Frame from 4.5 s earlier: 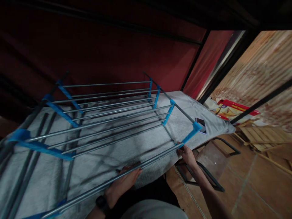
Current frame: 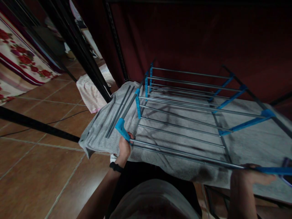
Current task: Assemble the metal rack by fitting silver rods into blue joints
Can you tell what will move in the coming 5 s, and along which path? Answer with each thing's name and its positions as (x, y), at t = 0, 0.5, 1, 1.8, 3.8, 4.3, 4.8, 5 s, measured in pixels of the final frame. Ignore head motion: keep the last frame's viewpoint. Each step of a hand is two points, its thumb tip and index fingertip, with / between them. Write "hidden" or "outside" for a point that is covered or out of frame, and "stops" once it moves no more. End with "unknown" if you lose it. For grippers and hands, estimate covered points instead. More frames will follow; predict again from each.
metal rack with blue joints: hidden hidden (188, 115) (188, 114) (178, 112) (179, 109) (175, 111) (179, 113)

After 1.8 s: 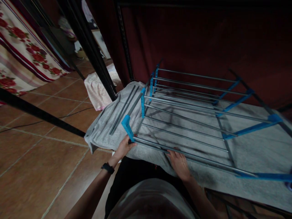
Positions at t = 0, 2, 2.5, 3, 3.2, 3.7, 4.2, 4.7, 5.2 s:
metal rack with blue joints: (191, 116) (182, 114) (183, 110) (178, 113) (182, 114) (182, 114) (179, 111) (187, 109) (182, 108)
right hand: (169, 155)/(167, 152) (243, 182)/(247, 175) (240, 179)/(238, 168) (239, 179)/(238, 172) (239, 179)/(237, 174) (239, 180)/(238, 175) (244, 179)/(243, 175) (266, 162)/(259, 154) (247, 134)/(249, 127)

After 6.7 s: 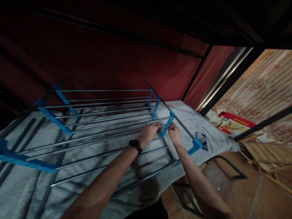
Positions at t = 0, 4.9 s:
left hand: (154, 129)/(159, 127) outside/(21, 140)
right hand: (169, 128)/(166, 123) (169, 131)/(173, 124)

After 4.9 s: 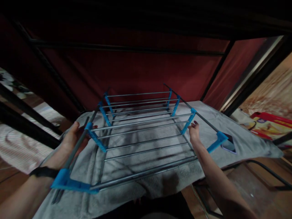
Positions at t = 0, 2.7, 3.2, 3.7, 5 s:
right hand: (189, 127)/(193, 121) (155, 140)/(152, 140) (153, 140)/(152, 138) (133, 145)/(126, 144) (132, 142)/(123, 143)

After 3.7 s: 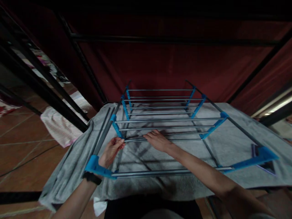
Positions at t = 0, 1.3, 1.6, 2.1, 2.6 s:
right hand: (150, 141)/(144, 139) (149, 138)/(140, 137) (149, 138)/(140, 137) (149, 138)/(140, 137) (147, 139)/(139, 135)

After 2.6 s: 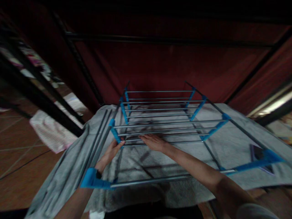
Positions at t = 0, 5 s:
silver rod: (162, 143) (178, 142)
left hand: (125, 142)/(124, 141) (168, 161)/(171, 156)
right hand: (147, 142)/(138, 138) (199, 150)/(194, 148)

